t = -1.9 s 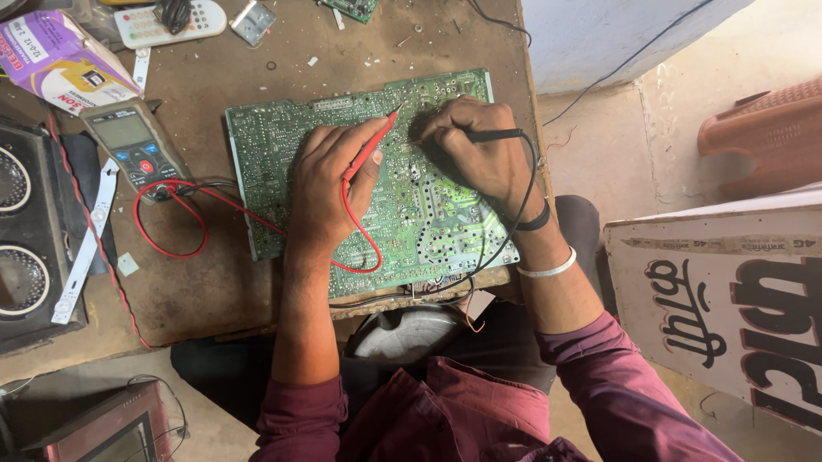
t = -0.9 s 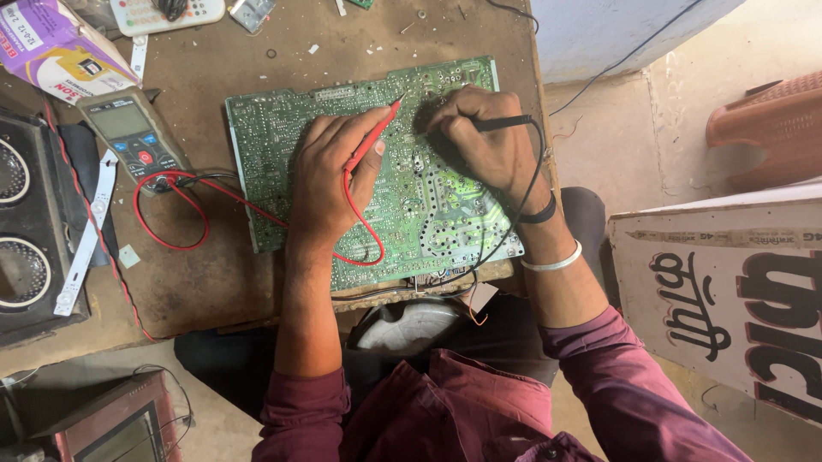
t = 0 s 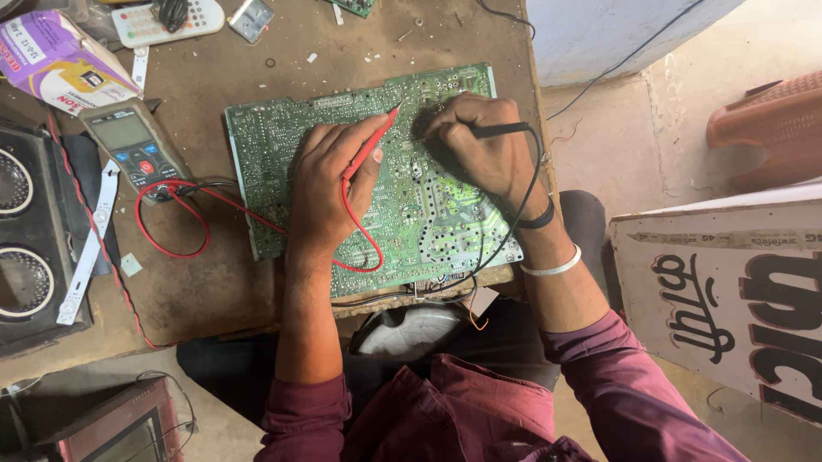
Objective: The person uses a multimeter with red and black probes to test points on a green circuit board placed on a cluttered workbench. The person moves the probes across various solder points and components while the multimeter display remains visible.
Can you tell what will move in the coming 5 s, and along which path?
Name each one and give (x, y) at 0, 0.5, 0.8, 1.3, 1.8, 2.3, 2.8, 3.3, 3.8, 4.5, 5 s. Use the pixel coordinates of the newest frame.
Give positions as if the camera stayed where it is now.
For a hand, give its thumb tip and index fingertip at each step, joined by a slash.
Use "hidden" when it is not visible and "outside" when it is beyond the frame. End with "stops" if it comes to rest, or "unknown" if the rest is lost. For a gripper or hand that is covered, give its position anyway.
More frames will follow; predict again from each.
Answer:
red multimeter probe: (371, 142) (370, 143) (371, 140) (356, 136) (346, 136) (348, 137) (345, 137) (344, 136) (367, 151) (362, 149) (356, 143)
black multimeter probe: (485, 131) (484, 133) (485, 133) (479, 135) (480, 131) (480, 134) (478, 131) (483, 134) (482, 130) (482, 128) (501, 112)
left hand: (376, 150)/(383, 115) (376, 150)/(380, 118) (379, 145)/(382, 116) (367, 135)/(372, 120) (358, 137)/(368, 127) (365, 136)/(365, 128) (362, 139)/(363, 128) (363, 135)/(363, 126) (388, 158)/(385, 157) (379, 157)/(376, 152) (377, 145)/(371, 137)
right hand: (451, 126)/(435, 131) (449, 132)/(435, 136) (449, 133)/(436, 134) (446, 135)/(433, 139) (446, 133)/(433, 134) (446, 135)/(429, 133) (444, 131)/(432, 135) (446, 140)/(436, 142) (448, 135)/(433, 137) (445, 133)/(430, 136) (454, 95)/(458, 85)

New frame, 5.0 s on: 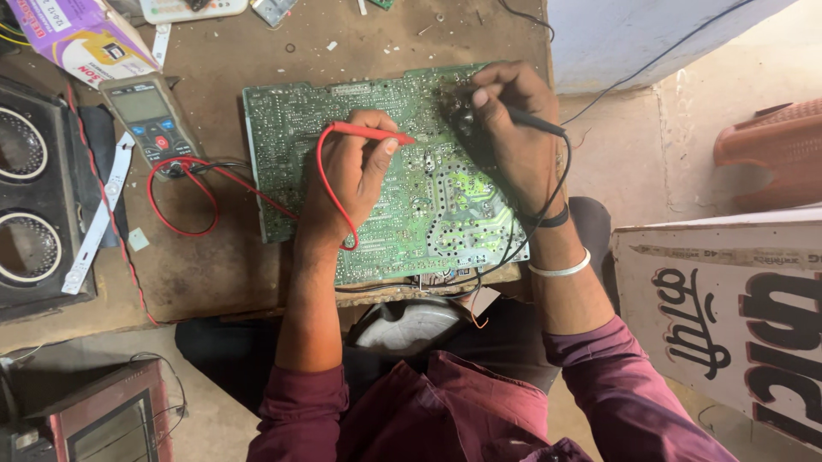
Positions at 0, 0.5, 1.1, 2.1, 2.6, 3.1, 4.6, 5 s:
black multimeter probe: (520, 115) (504, 117) (499, 118) (500, 118) (497, 120) (491, 120) stops
left hand: (394, 138)/(389, 129) (396, 134)/(400, 110) (395, 134)/(403, 109) (397, 134)/(404, 110) (397, 134)/(403, 110) (395, 137)/(403, 115) (383, 132)/(391, 115) (384, 132)/(391, 116)
right hand: (476, 95)/(480, 85) (476, 103)/(478, 96) (472, 104)/(479, 96) (470, 106)/(471, 100) (466, 110)/(465, 103) (458, 112)/(458, 104) (457, 109)/(458, 102) (453, 116)/(454, 104)

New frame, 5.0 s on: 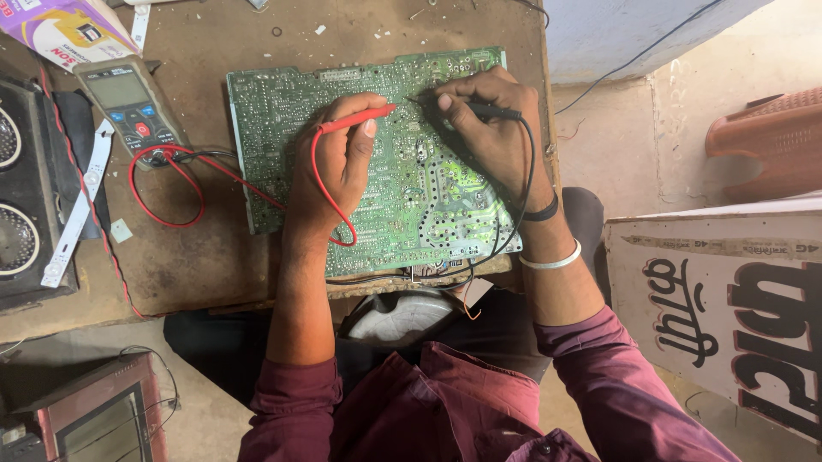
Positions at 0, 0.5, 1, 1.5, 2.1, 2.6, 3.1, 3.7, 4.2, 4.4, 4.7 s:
red multimeter probe: (358, 118) (358, 118) (361, 117) (360, 119) (371, 121) (373, 120) (387, 104) (347, 35) (333, 16) (333, 16) (339, 26)
black multimeter probe: (477, 108) (478, 105) (474, 110) (480, 110) (484, 110) (489, 105) (460, 43) (461, 53) (458, 62) stops
left hand: (370, 118)/(378, 102) (370, 118)/(378, 102) (373, 118)/(381, 101) (376, 122)/(382, 105) (384, 123)/(388, 104) (385, 118)/(392, 98) (404, 118)/(406, 107) (363, 58)/(369, 62) (354, 37)/(355, 47) (354, 37)/(355, 46) (361, 54)/(364, 50)
right hand: (442, 102)/(444, 89) (445, 96)/(444, 85) (441, 104)/(442, 93) (443, 105)/(444, 93) (450, 106)/(450, 93) (451, 98)/(451, 84) (425, 44)/(414, 39) (438, 65)/(418, 66) (431, 74)/(415, 74) stops

